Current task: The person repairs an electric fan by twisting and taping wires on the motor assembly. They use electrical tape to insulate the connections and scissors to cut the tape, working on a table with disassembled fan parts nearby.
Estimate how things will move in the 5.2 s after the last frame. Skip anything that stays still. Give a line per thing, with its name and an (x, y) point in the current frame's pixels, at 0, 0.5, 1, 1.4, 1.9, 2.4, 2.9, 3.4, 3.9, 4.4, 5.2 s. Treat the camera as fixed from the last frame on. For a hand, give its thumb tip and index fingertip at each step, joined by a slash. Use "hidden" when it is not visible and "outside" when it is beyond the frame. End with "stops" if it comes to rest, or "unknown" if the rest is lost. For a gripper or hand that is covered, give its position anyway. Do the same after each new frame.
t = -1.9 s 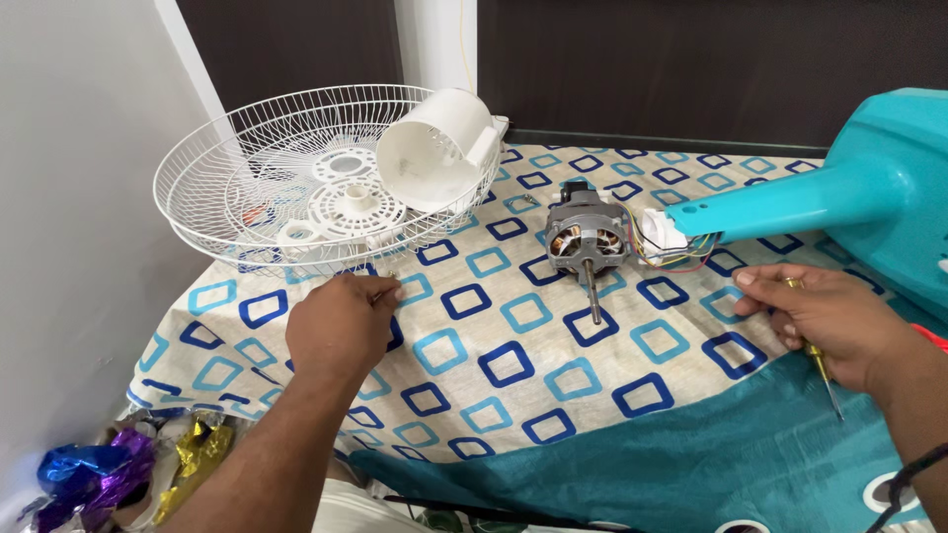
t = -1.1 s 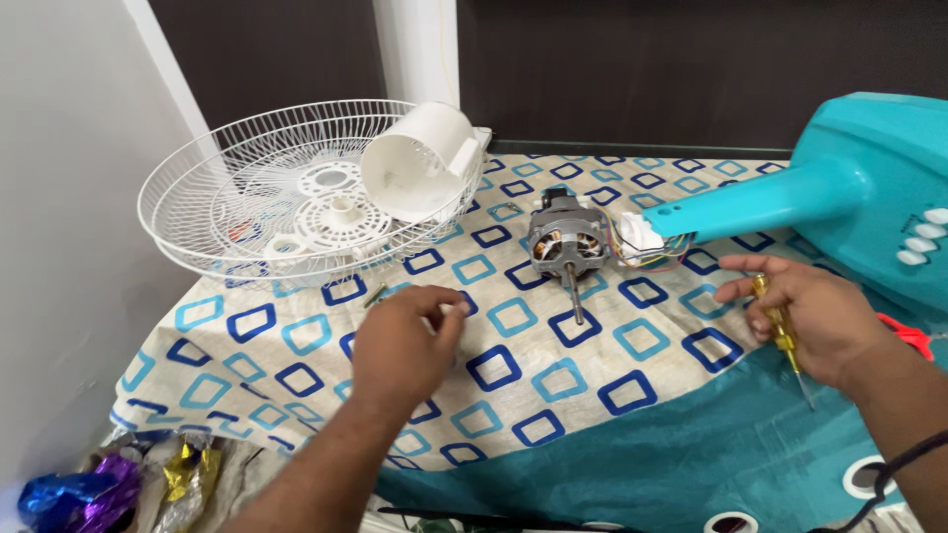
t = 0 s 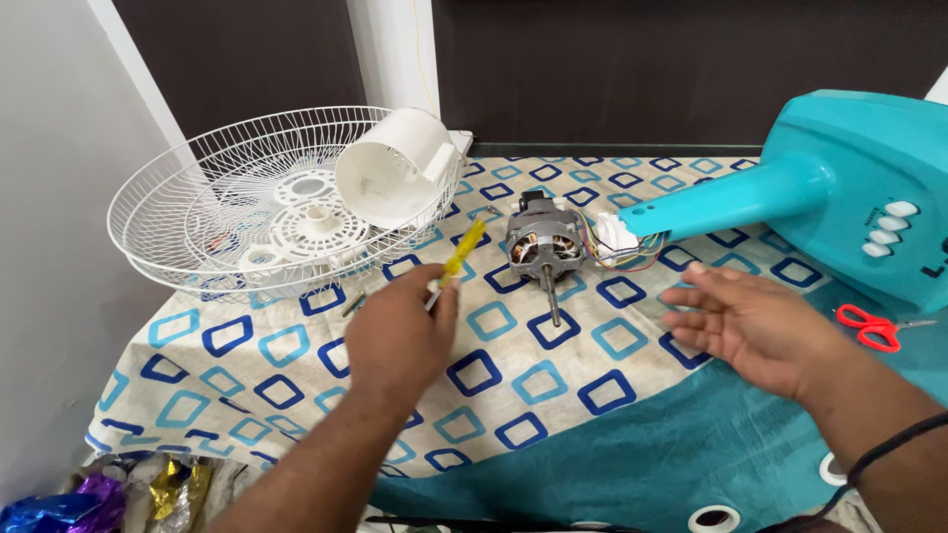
yellow-handled screwdriver: (450, 271) (438, 292) (439, 284) (439, 284) hidden hidden hidden hidden hidden hidden hidden
bundle of coloured motor wires: (619, 256) (619, 256) (602, 252) (602, 240) (608, 227) (607, 232) (609, 235) stops
left hand: (450, 289)/(441, 274) (440, 306)/(421, 279) (575, 270)/(584, 248) (593, 239)/(598, 233) (602, 195)/(597, 204) (601, 205)/(599, 214) (605, 209)/(597, 221) (608, 212)/(601, 224) (611, 210)/(597, 219) (609, 210)/(597, 224) (600, 191)/(600, 206)
right hand: (699, 267)/(689, 280) (716, 269)/(691, 282) (606, 278)/(601, 251) (601, 246)/(611, 233) (613, 201)/(612, 203) (620, 205)/(612, 218) (621, 205)/(614, 222) (624, 205)/(615, 225) (611, 211)/(610, 215) (616, 210)/(609, 223) (615, 204)/(610, 212)

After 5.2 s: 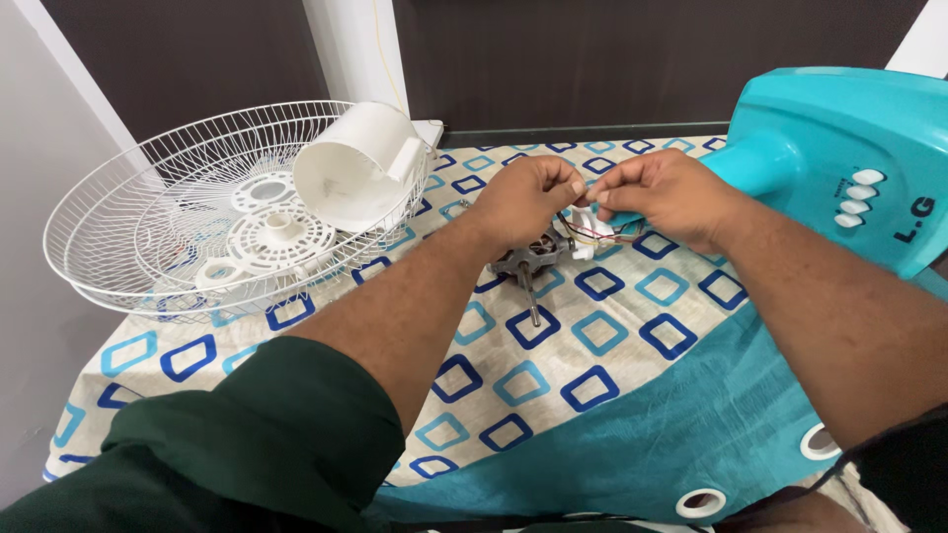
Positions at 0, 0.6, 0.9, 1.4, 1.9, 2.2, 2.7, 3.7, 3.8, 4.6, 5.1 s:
left hand: (581, 185)/(582, 200) (580, 180)/(579, 193) (577, 179)/(577, 192) (561, 158)/(564, 180) (588, 198)/(574, 186) (591, 206)/(589, 204) (582, 193)/(582, 200) (576, 207)/(570, 219) (578, 207)/(571, 220) (577, 199)/(576, 210) (575, 200)/(574, 209)
right hand: (597, 197)/(592, 205) (599, 183)/(591, 193) (604, 177)/(602, 186) (589, 236)/(585, 219) (600, 197)/(596, 206) (606, 176)/(594, 197) (634, 130)/(622, 210) (604, 200)/(594, 208) (604, 201)/(596, 209) (601, 207)/(594, 216) (596, 204)/(594, 213)

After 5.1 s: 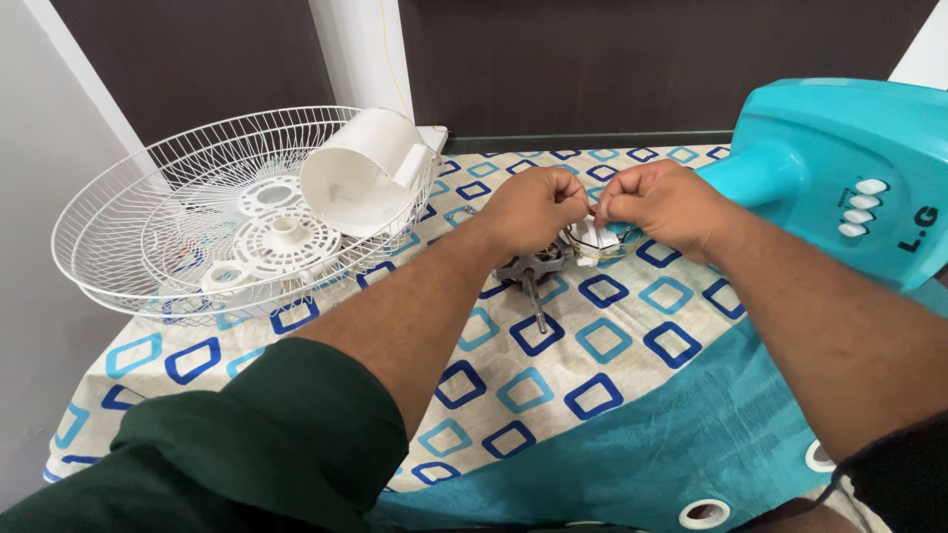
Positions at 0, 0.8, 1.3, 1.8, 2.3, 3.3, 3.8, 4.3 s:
right hand: (600, 212)/(599, 222) (596, 207)/(595, 217) (598, 208)/(598, 222) (602, 206)/(603, 219) (601, 205)/(599, 214) (599, 210)/(596, 217) (600, 205)/(595, 209) (597, 230)/(600, 199)

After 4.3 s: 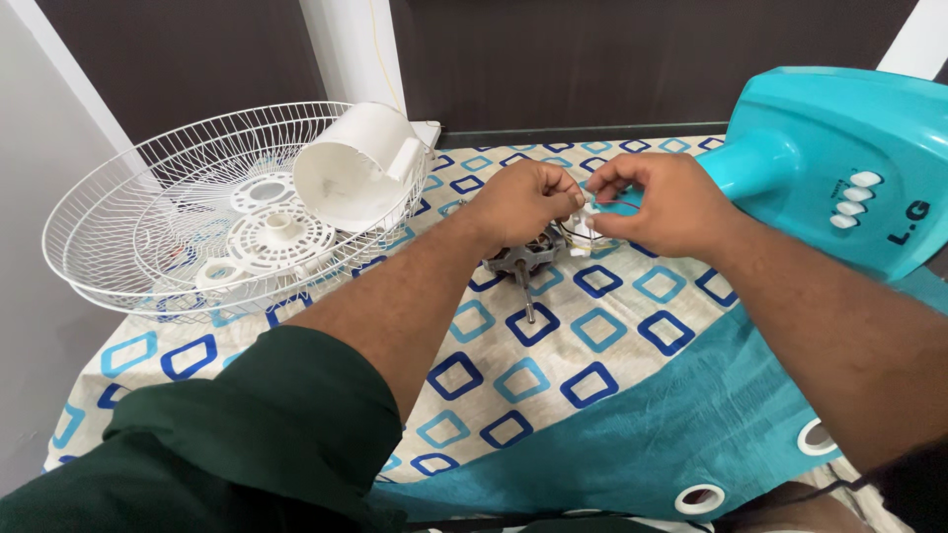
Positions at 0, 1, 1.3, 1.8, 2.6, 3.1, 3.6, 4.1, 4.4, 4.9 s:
left hand: (582, 202)/(574, 214) (582, 192)/(580, 206) (574, 191)/(574, 206) (577, 197)/(573, 212) (586, 203)/(575, 218) (584, 193)/(573, 220) (580, 196)/(572, 216) (566, 182)/(562, 195) (588, 191)/(575, 207) (590, 186)/(586, 201)
right hand: (591, 224)/(594, 194) (605, 186)/(598, 190) (616, 170)/(613, 179) (595, 194)/(590, 194) (596, 192)/(602, 196) (592, 185)/(608, 220) (587, 209)/(588, 220) (594, 207)/(591, 212) (601, 187)/(593, 195) (605, 189)/(594, 191)

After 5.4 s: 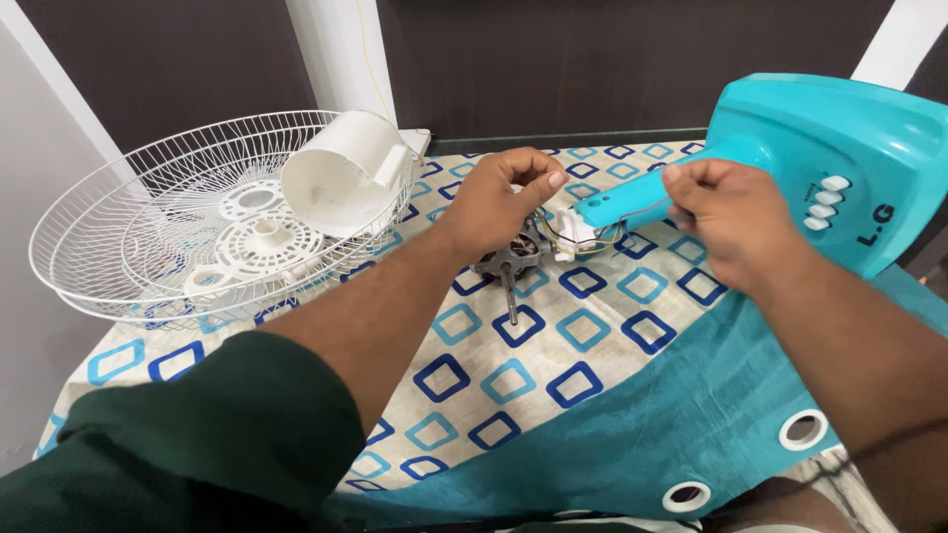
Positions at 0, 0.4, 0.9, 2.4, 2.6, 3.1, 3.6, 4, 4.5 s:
bundle of coloured motor wires: (578, 243) (582, 247) (582, 247) (584, 257) (583, 257) (586, 258) (592, 251) stops
left hand: (566, 177)/(567, 183) (529, 224)/(526, 220) (536, 274)/(529, 263) (560, 260)/(580, 274) (567, 262)/(585, 271) (556, 261)/(576, 279) (584, 269)/(579, 266) (592, 276)/(579, 258) (590, 268)/(579, 263)
right hand: (667, 171)/(665, 190) (722, 243)/(715, 253) (798, 242)/(785, 252) (596, 262)/(589, 279) (593, 265)/(592, 282) (596, 275)/(593, 292) (618, 270)/(607, 282) (628, 272)/(625, 248) (650, 241)/(661, 258)

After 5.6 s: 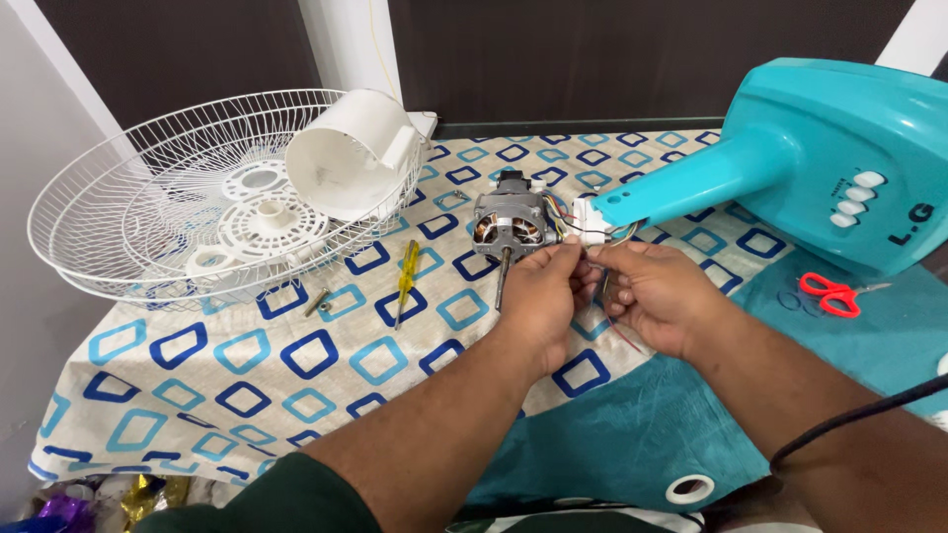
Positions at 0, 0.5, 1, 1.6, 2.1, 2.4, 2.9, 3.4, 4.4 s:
left hand: (573, 240)/(586, 255) (577, 246)/(587, 258) (563, 246)/(570, 260) (592, 253)/(602, 270) (597, 254)/(609, 266) (588, 254)/(605, 272) (582, 240)/(592, 261) (595, 259)/(588, 254) (580, 252)/(584, 241)
right hand: (601, 247)/(599, 259) (594, 256)/(596, 268) (602, 264)/(602, 274) (617, 257)/(611, 264) (614, 258)/(612, 266) (616, 256)/(609, 263) (650, 221)/(624, 261) (604, 242)/(596, 231) (609, 230)/(608, 235)

